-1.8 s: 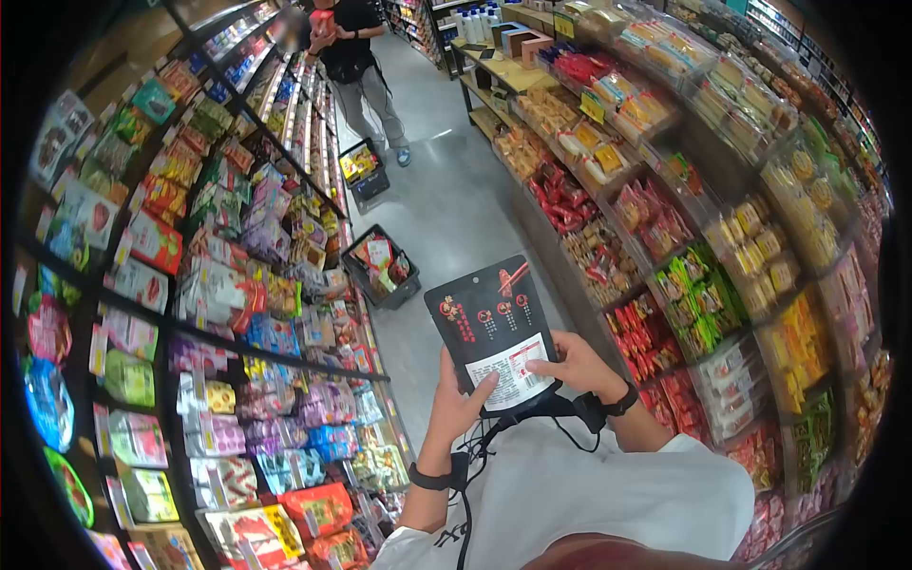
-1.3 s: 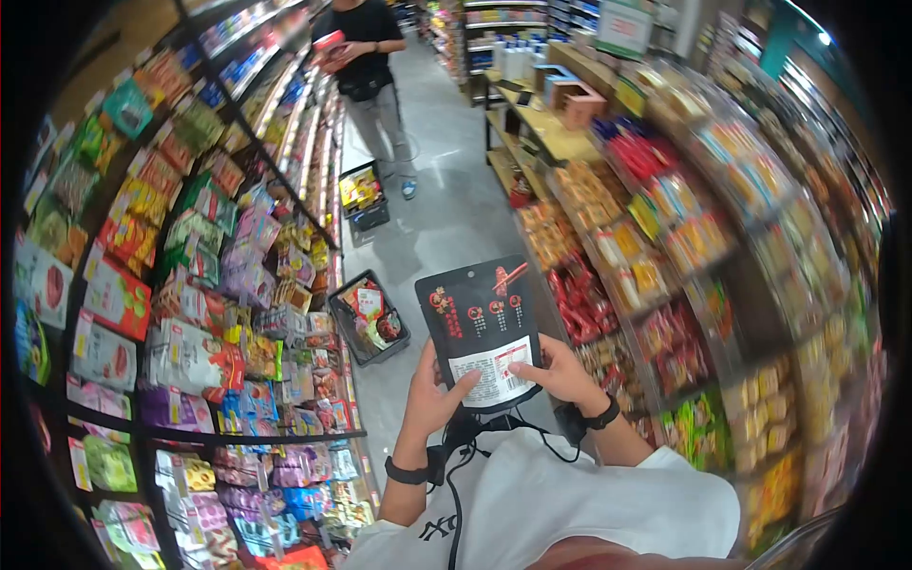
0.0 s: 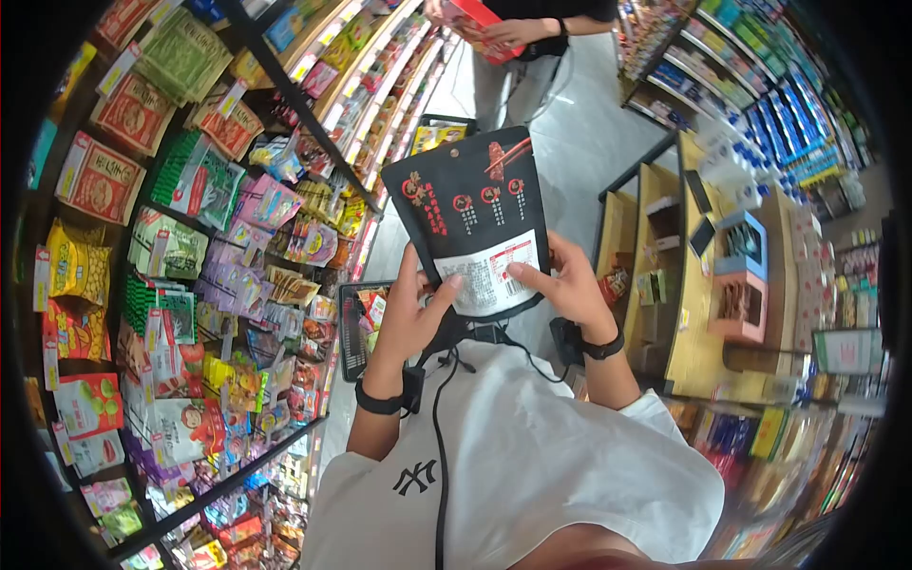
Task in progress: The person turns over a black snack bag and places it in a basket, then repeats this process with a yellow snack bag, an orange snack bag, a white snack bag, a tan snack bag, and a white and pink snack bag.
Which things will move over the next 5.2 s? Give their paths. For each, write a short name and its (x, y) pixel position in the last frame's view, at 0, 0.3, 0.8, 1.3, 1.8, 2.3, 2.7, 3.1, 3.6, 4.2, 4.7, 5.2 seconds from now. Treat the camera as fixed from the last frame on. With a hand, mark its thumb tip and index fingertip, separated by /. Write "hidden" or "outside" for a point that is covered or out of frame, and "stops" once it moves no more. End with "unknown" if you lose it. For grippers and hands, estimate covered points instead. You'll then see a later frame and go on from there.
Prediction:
black snack bag: (473, 225) (421, 143) (402, 107) (405, 154) (418, 339) (422, 375) (423, 372) (426, 370) (434, 374) stops
left hand: (456, 273)/(434, 230) (410, 184)/(391, 152) (403, 143)/(373, 126) (429, 195)/(381, 182) (461, 379)/(406, 374) (466, 413)/(411, 407) (471, 415)/(412, 406) (475, 414)/(416, 405) (483, 400)/(425, 401) (486, 401)/(431, 400) (489, 403)/(434, 402) (475, 407)/(432, 401)
right hand: (512, 268)/(512, 241) (464, 166)/(459, 155) (445, 103)/(439, 110) (448, 131)/(436, 140) (461, 306)/(457, 313) (463, 341)/(454, 345) (466, 337)/(455, 342) unknown

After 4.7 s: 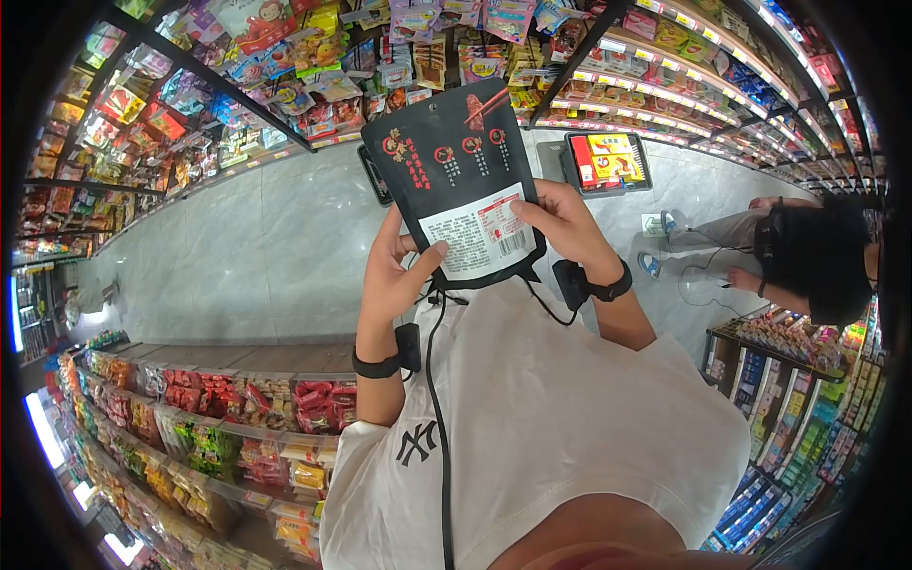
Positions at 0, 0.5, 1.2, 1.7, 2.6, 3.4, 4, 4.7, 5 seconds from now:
black snack bag: (455, 182) (454, 179) (456, 181) (453, 182) (445, 177) (473, 137) (433, 79) (437, 116) (438, 148)
left hand: (443, 247)/(419, 189) (433, 233)/(419, 187) (432, 235)/(419, 187) (431, 234)/(417, 186) (421, 231)/(404, 181) (464, 227)/(457, 158) (428, 94)/(400, 73) (389, 143)/(385, 144) (396, 165)/(396, 167)
right hand: (513, 206)/(499, 202) (512, 205)/(499, 198) (511, 207)/(497, 200) (509, 206)/(496, 201) (497, 200)/(485, 197) (454, 156)/(455, 132) (469, 26)/(466, 30) (437, 113)/(441, 117) (451, 136)/(456, 139)

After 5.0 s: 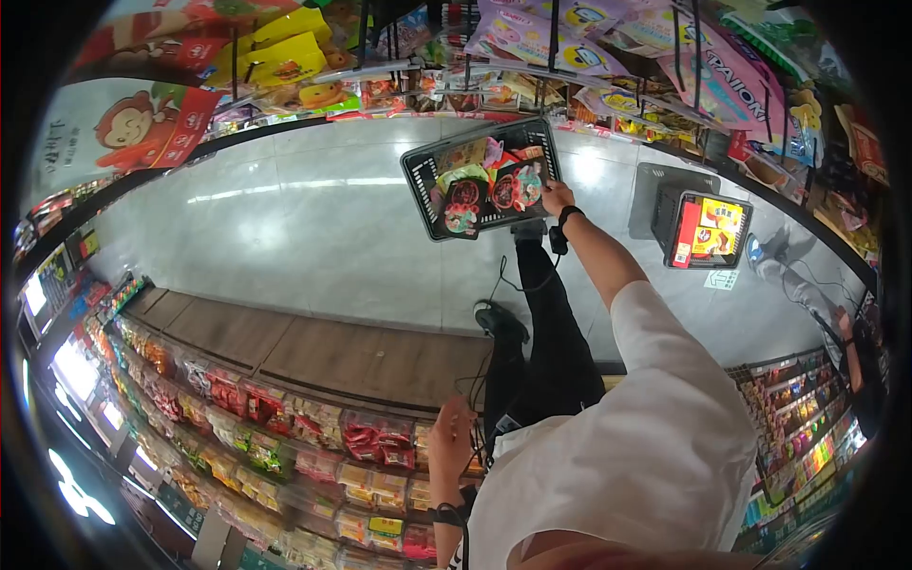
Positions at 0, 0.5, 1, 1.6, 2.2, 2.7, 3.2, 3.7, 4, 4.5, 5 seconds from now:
left hand: (465, 414)/(465, 399) (397, 429)/(401, 415) (262, 445)/(260, 432) (194, 407)/(192, 394) (124, 361)/(124, 349) (113, 361)/(108, 350) (59, 286)/(50, 282) unknown
right hand: (540, 186)/(545, 186) (564, 234)/(567, 240) (453, 254)/(456, 238) (164, 241)/(163, 241) (79, 325)/(80, 320) (56, 345)/(58, 348) (39, 274)/(40, 277) (41, 265)/(41, 267) (42, 271)/(41, 271) (46, 294)/(45, 291) (64, 341)/(64, 337)

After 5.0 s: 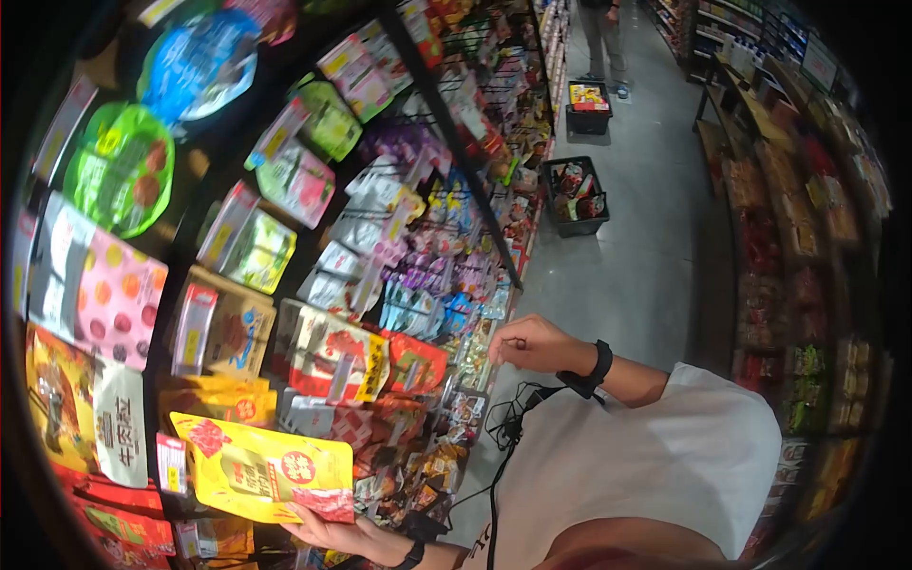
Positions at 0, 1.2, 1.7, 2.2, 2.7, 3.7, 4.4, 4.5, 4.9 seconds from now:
yellow snack bag: (268, 470) (698, 102) (704, 59) (666, 27) (625, 3) (607, 7) stops
left hand: (282, 506)/(269, 497) (682, 143)/(689, 124) (691, 79)/(677, 72) (667, 50)/(659, 48) (629, 24)/(621, 23) (619, 25)/(610, 25) (620, 25)/(610, 26) stops
right hand: (502, 351)/(496, 359) (684, 153)/(679, 137) (710, 89)/(697, 80) (680, 52)/(676, 55) (640, 23)/(636, 26) (617, 22)/(614, 27) (617, 22)/(613, 28) (617, 21)/(614, 27) (619, 19)/(600, 14)

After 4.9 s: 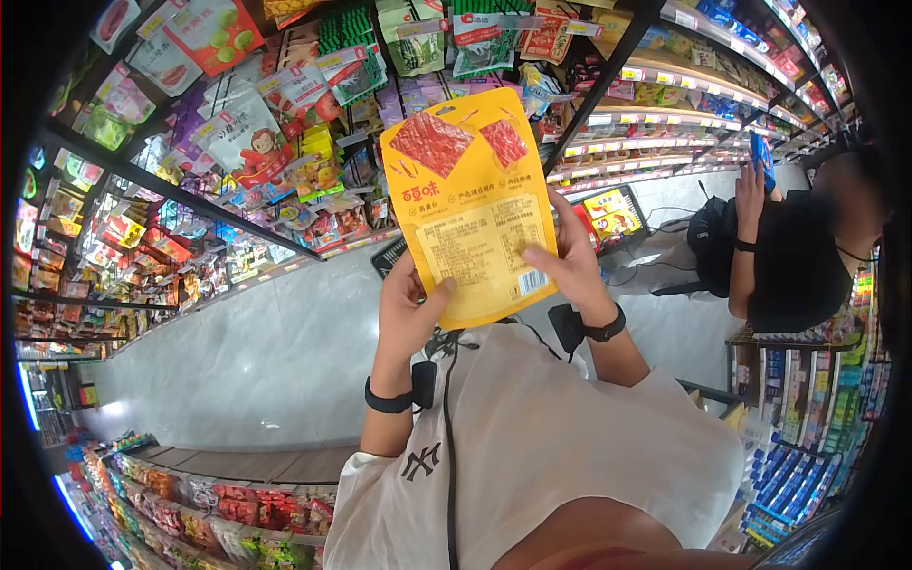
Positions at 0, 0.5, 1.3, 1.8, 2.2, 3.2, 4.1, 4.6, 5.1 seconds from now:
yellow snack bag: (472, 208) (447, 216) (406, 271) (399, 265) (414, 259) (416, 239) stops
left hand: (449, 280)/(442, 244) (476, 321)/(470, 277) (387, 318)/(365, 264) (396, 261)/(380, 231) (415, 262)/(395, 245) (390, 293)/(383, 289) (310, 459)/(310, 454) (262, 432)/(266, 426) (247, 411)/(251, 404)
right hand: (524, 246)/(539, 187) (503, 245)/(501, 214) (413, 216)/(402, 210) (404, 220)/(393, 211) (421, 223)/(431, 226) (478, 250)/(479, 256) (387, 290)/(390, 294) (336, 288)/(341, 291) (340, 296)/(341, 299)

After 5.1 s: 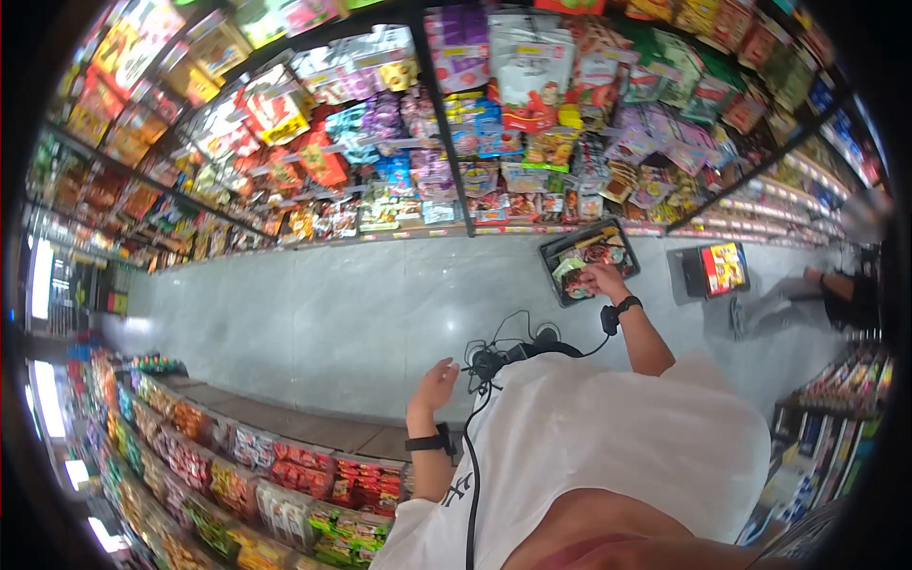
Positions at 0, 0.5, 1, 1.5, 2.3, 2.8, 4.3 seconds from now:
left hand: (455, 366)/(450, 359) (585, 332)/(575, 321) (677, 315)/(666, 308) (654, 253)/(643, 251) (659, 239)/(643, 245) (608, 352)/(593, 351) (354, 424)/(354, 417)
right hand: (588, 266)/(581, 269) (697, 313)/(689, 312) (767, 264)/(762, 259) (762, 218)/(756, 212) (650, 101)/(644, 105) (612, 180)/(605, 186) (347, 239)/(343, 244)

